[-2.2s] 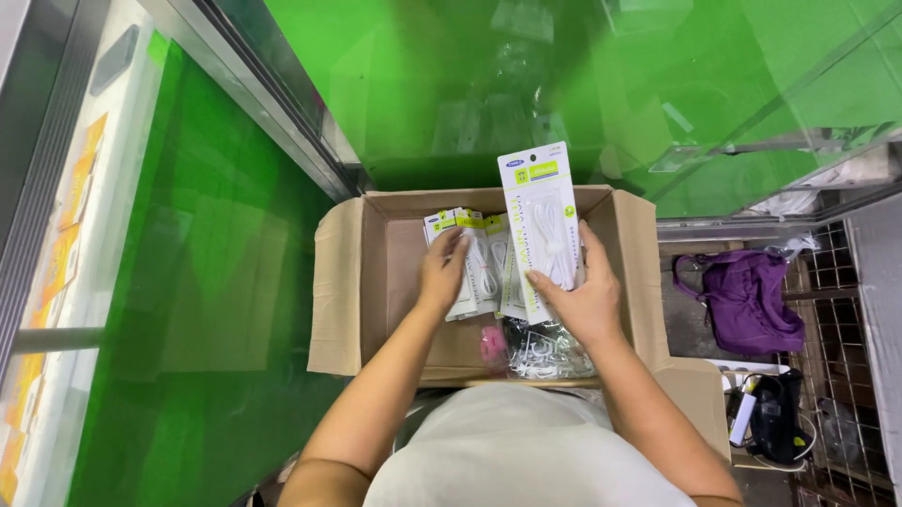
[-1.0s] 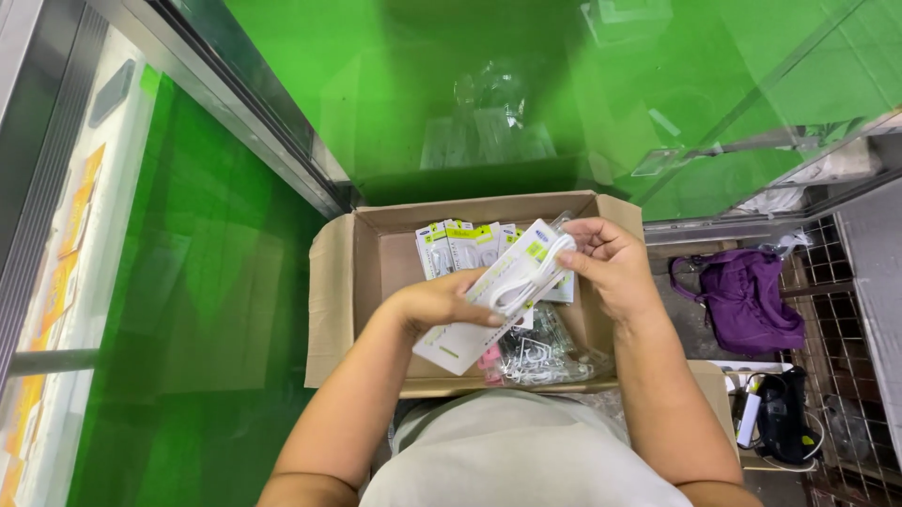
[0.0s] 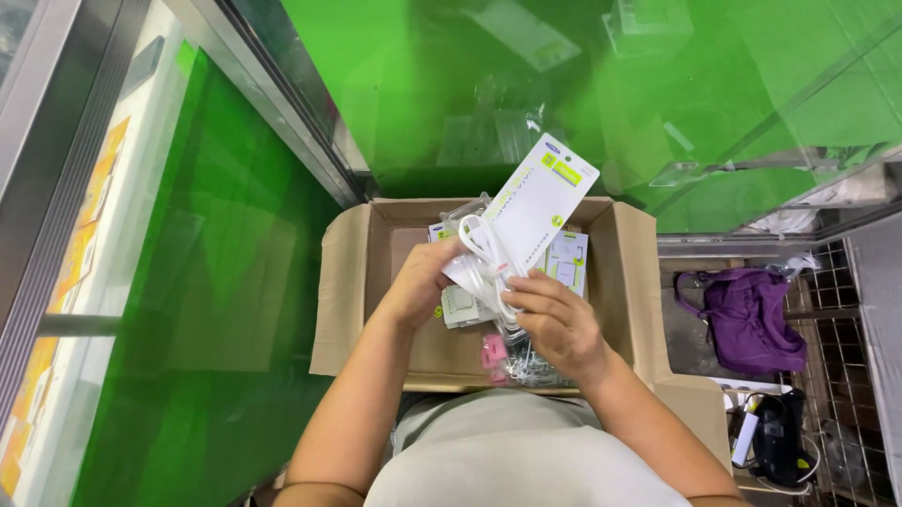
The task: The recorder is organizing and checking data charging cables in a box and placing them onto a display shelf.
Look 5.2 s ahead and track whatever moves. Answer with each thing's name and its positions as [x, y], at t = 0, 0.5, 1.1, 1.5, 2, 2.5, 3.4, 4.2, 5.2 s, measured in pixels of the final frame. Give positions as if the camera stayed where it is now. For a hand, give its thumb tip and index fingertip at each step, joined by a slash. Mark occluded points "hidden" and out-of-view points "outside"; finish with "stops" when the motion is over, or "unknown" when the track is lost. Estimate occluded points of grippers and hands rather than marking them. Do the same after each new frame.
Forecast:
white and green cable package card: [524, 218] [512, 227] [465, 257] [461, 270] [465, 273] [468, 265] [499, 269] [516, 287] [551, 223]
white cable in clear blister: [489, 265] [544, 246] [604, 254] [598, 271] [585, 275] [597, 271] [566, 271] [507, 294] [544, 239]
left hand: [457, 243]/[482, 243] [479, 264]/[484, 250] [418, 248]/[426, 229] [410, 253]/[422, 234] [411, 251]/[423, 233] [414, 254]/[425, 232] [448, 251]/[458, 237] [468, 271]/[483, 252] [506, 270]/[505, 252]
right hand: [519, 312]/[525, 317] [561, 281]/[577, 256] [645, 264]/[652, 233] [643, 278]/[645, 242] [631, 280]/[626, 245] [643, 273]/[637, 244] [607, 271]/[607, 225] [567, 287]/[571, 256] [539, 257]/[551, 223]

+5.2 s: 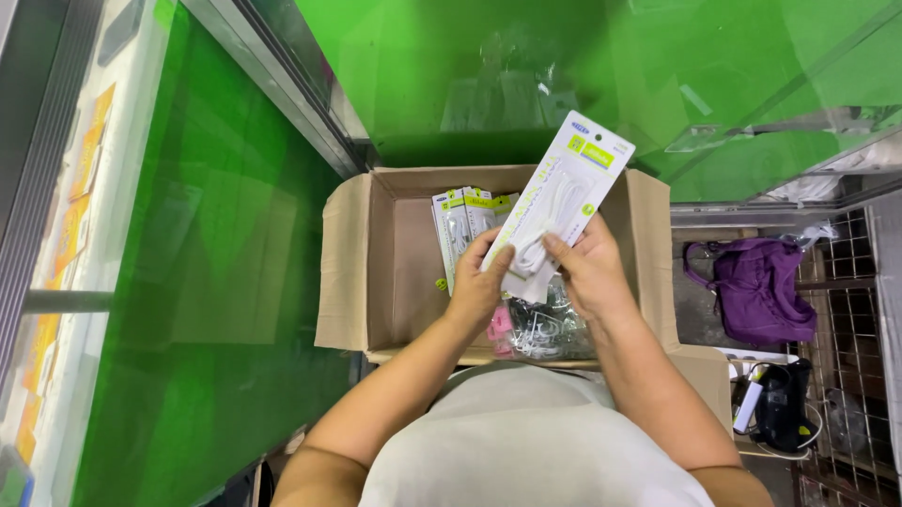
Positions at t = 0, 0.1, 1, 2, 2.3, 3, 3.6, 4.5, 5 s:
white and green cable package card: [560, 201] [579, 192] [573, 216] [575, 226] [557, 230] [552, 245] [550, 244] [554, 244] [548, 237]
white cable in clear blister: [552, 218] [571, 211] [571, 229] [571, 242] [558, 247] [557, 263] [559, 264] [560, 262] [553, 257]
small round yellow tag: hidden hidden hidden [431, 273] [432, 217] [522, 144] [524, 140] [533, 163] [530, 144]
left hand: [512, 250]/[512, 232] [476, 227]/[495, 218] [438, 277]/[438, 272] [429, 277]/[430, 265] [437, 221]/[436, 218] [519, 132]/[536, 117] [522, 133]/[536, 118] [532, 159]/[542, 142] [509, 183]/[498, 113]
right hand: [547, 237]/[560, 201] [563, 229]/[582, 193] [568, 246]/[589, 205] [570, 254]/[590, 217] [563, 264]/[582, 212] [569, 280]/[588, 208] [571, 283]/[592, 208] [568, 281]/[587, 208] [560, 274]/[581, 202]

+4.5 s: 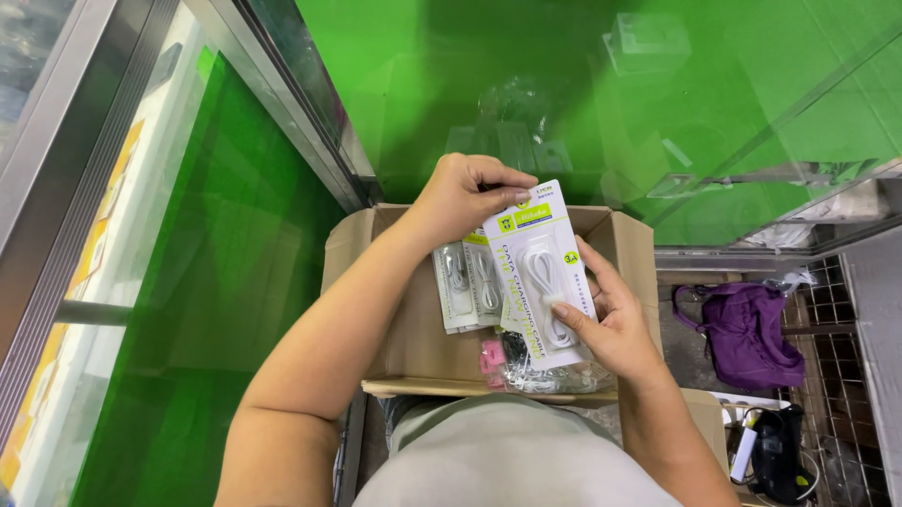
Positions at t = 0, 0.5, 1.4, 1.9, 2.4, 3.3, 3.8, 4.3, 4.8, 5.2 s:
white and green cable package card: [543, 275] [537, 269] outside hidden hidden hidden hidden hidden hidden hidden
white cable in clear blister: [548, 292] [542, 287] outside hidden hidden hidden hidden hidden hidden hidden
white and green cable package card: hidden hidden [526, 292] [526, 292] [526, 292] [511, 244] [525, 242] [539, 242] [501, 239] [507, 241]
white cable in clear blister: hidden hidden hidden [527, 293] [527, 293] [524, 260] [535, 259] [548, 260] [511, 258] [511, 226]
small round yellow tag: hidden hidden hidden hidden hidden [474, 184] [423, 163] [426, 235] [428, 302] [428, 302]
left hand: [522, 197]/[531, 183] [501, 218]/[492, 156] outside unknown
right hand: [555, 310]/[573, 242] [548, 303]/[567, 237] [446, 264]/[436, 227] [542, 290]/[541, 271] [536, 281]/[556, 277] [517, 313]/[551, 263] [534, 312]/[564, 265] [542, 305]/[574, 264] [505, 303]/[541, 256] [515, 282]/[540, 252]

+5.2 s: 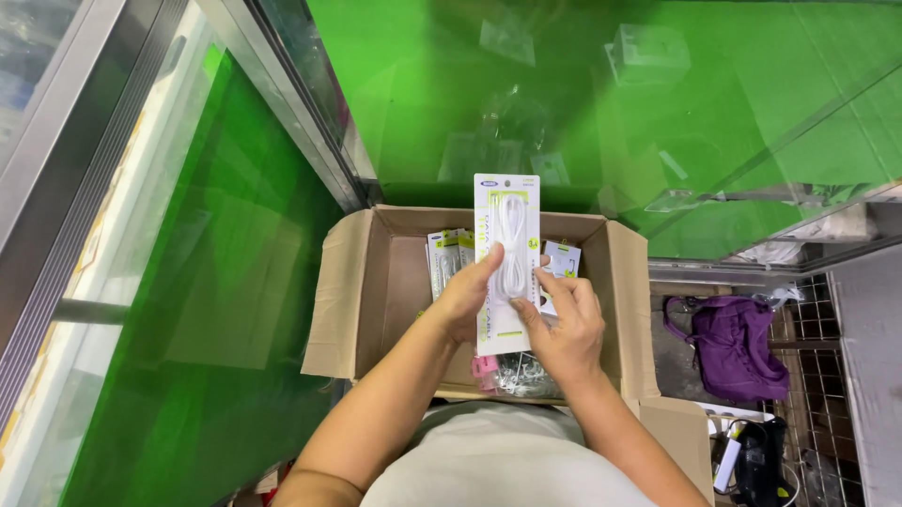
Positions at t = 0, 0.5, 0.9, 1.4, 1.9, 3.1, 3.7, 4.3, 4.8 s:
white and green cable package card: [507, 263] [514, 294] [484, 310] [472, 270] [477, 271] [482, 308] [496, 297] [483, 267] [549, 252]
white cable in clear blister: [512, 246] [539, 237] [547, 258] [503, 270] [519, 282] [559, 240] [517, 268] [483, 288] [549, 271]
left hand: [494, 243]/[537, 253] [523, 300]/[537, 284] [493, 320]/[510, 310] [454, 251]/[491, 256] [457, 250]/[501, 258] [472, 274]/[515, 304] [479, 252]/[528, 271] [486, 252]/[503, 252] [423, 274]/[422, 271]
right hand: [513, 303]/[539, 274] [544, 280]/[578, 221] [572, 252]/[576, 226] [516, 312]/[508, 311] [537, 311]/[539, 306] [586, 227]/[597, 202] [537, 251]/[555, 207] [499, 276]/[520, 232] [554, 274]/[561, 258]

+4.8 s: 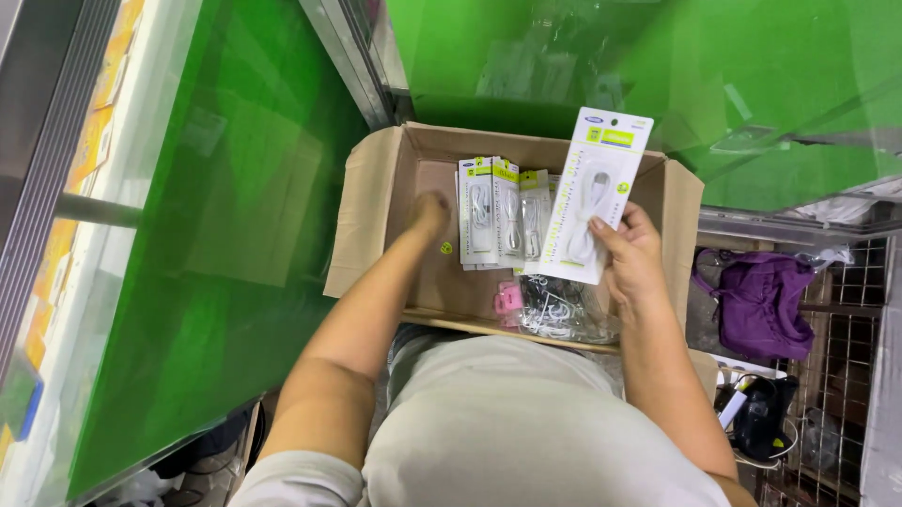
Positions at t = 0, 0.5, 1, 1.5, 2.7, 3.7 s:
white and green cable package card: [595, 196] [584, 228] [585, 214] [563, 224] [573, 225] outside
white cable in clear blister: [589, 217] [582, 249] [583, 237] [569, 245] [577, 246] outside
small round yellow tag: [447, 248] [464, 223] [490, 184] [539, 112] [559, 140] outside
left hand: [448, 208]/[446, 205] [449, 246]/[451, 240] [437, 243]/[437, 236] [529, 109]/[531, 95] [550, 163]/[559, 125] outside
right hand: [593, 221]/[603, 205] [588, 255]/[600, 234] [590, 246]/[601, 218] [575, 261]/[609, 196] [582, 259]/[613, 199] [508, 188]/[519, 124]

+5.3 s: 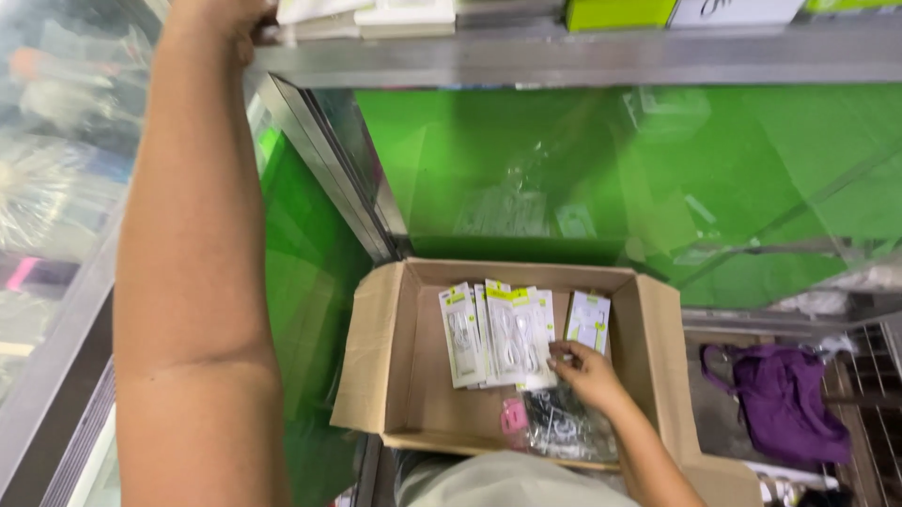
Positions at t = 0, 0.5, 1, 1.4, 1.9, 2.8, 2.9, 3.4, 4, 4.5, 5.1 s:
yellow-striped packaged white cable: [516, 335] [516, 335] [512, 326] [515, 321] [526, 322] [508, 363] [508, 363] [556, 338] [541, 341] [526, 314] [557, 312]
small round yellow tag: hidden hidden hidden [500, 275] [482, 284] [468, 285] [439, 263] [431, 334] [424, 359] stops
right hand: [551, 364]/[551, 349] [545, 338]/[553, 328] [536, 345]/[542, 339] [542, 337]/[547, 333] [576, 338]/[572, 335] [509, 371]/[527, 311] [516, 370]/[534, 312] [561, 343]/[584, 298] [542, 346]/[565, 297] [528, 387]/[550, 317] [548, 344]/[571, 295]

